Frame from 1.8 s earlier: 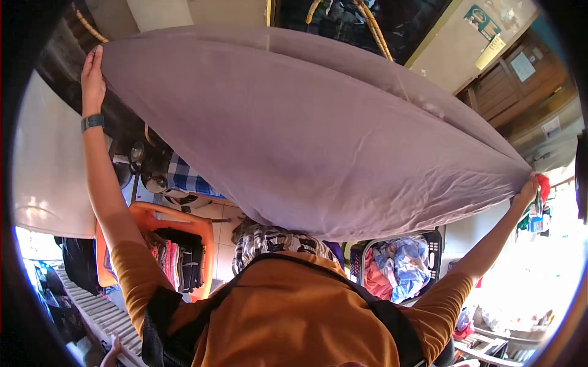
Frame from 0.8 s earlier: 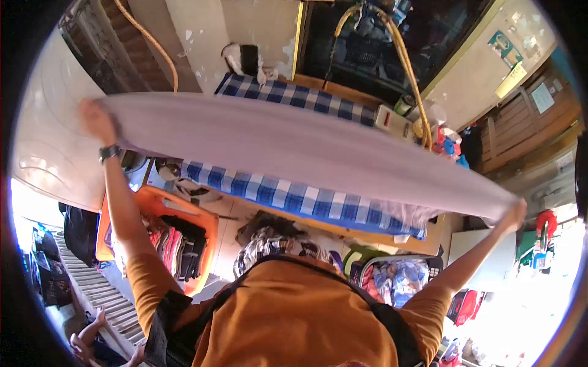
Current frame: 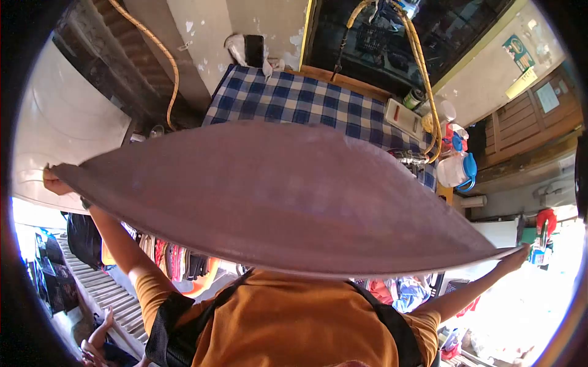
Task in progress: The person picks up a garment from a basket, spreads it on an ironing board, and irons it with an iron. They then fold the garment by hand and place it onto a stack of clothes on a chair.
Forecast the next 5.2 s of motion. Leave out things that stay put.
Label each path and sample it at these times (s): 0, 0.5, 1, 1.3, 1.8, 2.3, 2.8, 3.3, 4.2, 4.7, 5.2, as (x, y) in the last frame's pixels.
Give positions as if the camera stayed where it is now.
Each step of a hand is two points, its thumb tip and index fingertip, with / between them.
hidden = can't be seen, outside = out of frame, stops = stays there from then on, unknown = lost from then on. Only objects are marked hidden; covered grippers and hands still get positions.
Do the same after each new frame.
mauve cloth: (285, 197) (301, 193) (304, 190) (324, 183) (313, 176) (309, 180) (249, 179) (307, 61) (341, 20) (352, 84) (348, 32)
left hand: (50, 165)/(53, 157) (118, 91)/(118, 83) (188, 88)/(185, 93) (242, 141)/(237, 142) (307, 191)/(309, 187) (297, 199)/(295, 196) (121, 169)/(117, 164) (126, 33)/(125, 26) (214, 21)/(219, 18) outside outside
right hand: (524, 242)/(526, 238) (511, 215)/(512, 213) (471, 198)/(469, 205) (425, 204)/(426, 204) (316, 192)/(319, 190) (322, 169)/(317, 173) (355, 136)/(363, 125) (471, 51)/(477, 47) (449, 79)/(460, 84) (477, 79)/(473, 72) (482, 73)/(486, 71)

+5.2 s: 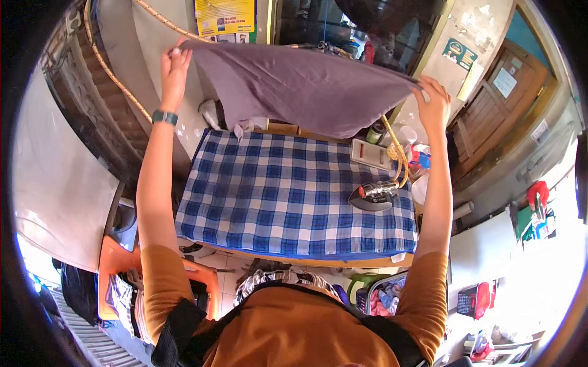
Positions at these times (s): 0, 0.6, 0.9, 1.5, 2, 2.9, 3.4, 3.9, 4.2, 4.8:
mauve cloth: (299, 87) (278, 200) (271, 208) (264, 212) (268, 206) (271, 197) (270, 197) (268, 199) (266, 198) (265, 193)
left hand: (175, 49)/(180, 44) (170, 239)/(167, 229) (190, 243)/(189, 240) (204, 228)/(197, 229) (221, 176)/(217, 181) (222, 155)/(214, 150) (228, 157)/(220, 156) (226, 152)/(224, 150) (228, 152)/(227, 150) (223, 144)/(219, 145)
right hand: (414, 88)/(418, 84) (355, 247)/(351, 243) (338, 260)/(340, 259) (333, 262)/(341, 262) (326, 208)/(330, 205) (334, 167)/(337, 167) (333, 174)/(338, 169) (331, 174)/(337, 172) (329, 175)/(335, 171) (330, 173)/(331, 166)

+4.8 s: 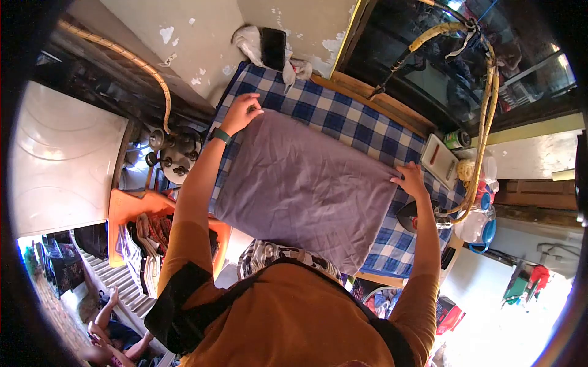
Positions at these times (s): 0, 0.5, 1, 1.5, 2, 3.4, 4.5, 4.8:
mauve cloth: (306, 188) (305, 191) (306, 191) (315, 193) (312, 192) (313, 190) (305, 202) (308, 200)
left hand: (260, 103)/(254, 104) (262, 118)/(257, 117) (262, 115)/(256, 115) (272, 110)/(260, 105) (261, 105)/(255, 107) (254, 138)/(242, 135) (219, 207)/(213, 207) (235, 221)/(233, 213)
right hand: (392, 177)/(396, 168) (388, 177)/(396, 166) (396, 169)/(400, 166) (400, 163)/(405, 161) (402, 162)/(405, 164) (386, 189)/(393, 186) (367, 262)/(371, 263) (355, 268)/(361, 270)

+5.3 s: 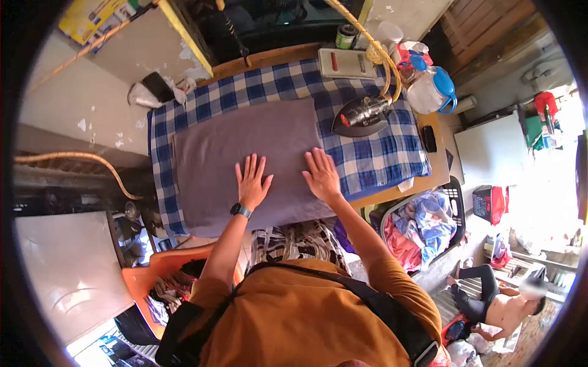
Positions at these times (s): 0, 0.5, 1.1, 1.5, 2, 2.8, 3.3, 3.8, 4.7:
mauve cloth: (250, 165) (250, 165) (255, 170) (249, 169) (251, 168) (251, 168) (251, 168) (251, 168) (239, 175)
steam iron with hose: (361, 117) (355, 114) (287, 159) (306, 110) (240, 132) (206, 141) (192, 204) (329, 137) (365, 117)
left hand: (267, 176)/(261, 157) (307, 146)/(301, 126) (187, 156)/(174, 162) (176, 140)/(178, 144) (171, 129)/(171, 128) (177, 183)/(171, 185) (135, 172)/(130, 171) (167, 210)/(160, 207) (169, 187)/(176, 188)
right hand: (309, 169)/(313, 153) (363, 113)/(350, 94) (282, 153)/(283, 136) (293, 101)/(306, 96) (221, 123)/(235, 121) (198, 142)/(205, 134) (191, 201)/(195, 197) (316, 124)/(324, 128) (307, 144)/(307, 143)

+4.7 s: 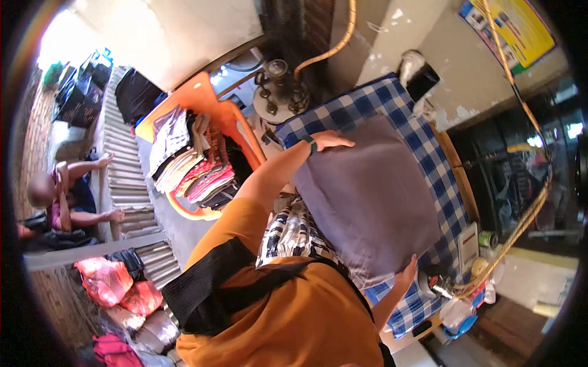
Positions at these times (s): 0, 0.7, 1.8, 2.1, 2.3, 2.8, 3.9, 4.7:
mauve cloth: (367, 197) (384, 191) (446, 173) (418, 185) (403, 185) (402, 185) (386, 192) (386, 192)
steam iron with hose: (434, 284) (434, 284) (434, 284) (434, 284) (434, 284) (434, 284) (434, 284) (440, 271)
left hand: (356, 144)/(344, 140) (387, 100)/(385, 90) (411, 90)/(404, 69) (363, 130)/(362, 112) (342, 150)/(339, 138) (334, 158)/(326, 152) (332, 168)/(330, 153) (367, 190)/(368, 182)
right hand: (413, 254)/(411, 251) (453, 238)/(460, 237) (486, 268)/(497, 266) (446, 264)/(452, 262) (419, 263)/(422, 263) (402, 267)/(406, 265) (408, 290)/(420, 285) (444, 272)/(449, 269)

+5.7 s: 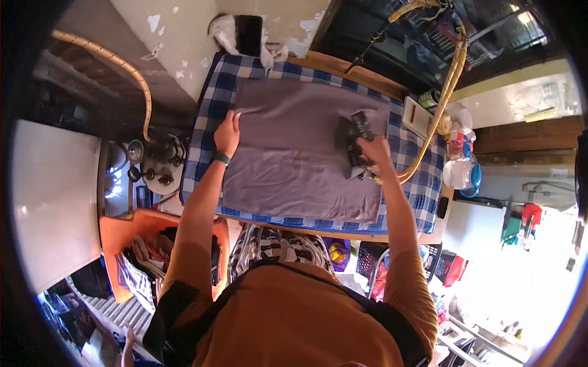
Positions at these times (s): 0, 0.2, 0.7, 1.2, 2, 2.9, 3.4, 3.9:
mauve cloth: (303, 151) (305, 149) (301, 150) (301, 150) (301, 150) (326, 160) (329, 212) (305, 163)
steam iron with hose: (358, 145) (302, 150) (252, 180) (316, 158) (382, 197) (422, 182) stops
left hand: (238, 113)/(233, 111) (231, 113)/(226, 112) (196, 194)/(187, 187) (213, 205)/(205, 201) (227, 199)/(223, 201) (200, 227)/(201, 216) (201, 287)/(191, 277) (240, 128)/(235, 127)
right hand: (359, 138)/(365, 148) (305, 142)/(318, 140) (250, 186)/(258, 177) (312, 153)/(321, 154) (386, 190)/(390, 195) (430, 230)/(434, 230) (450, 269)/(448, 261) (398, 138)/(399, 141)

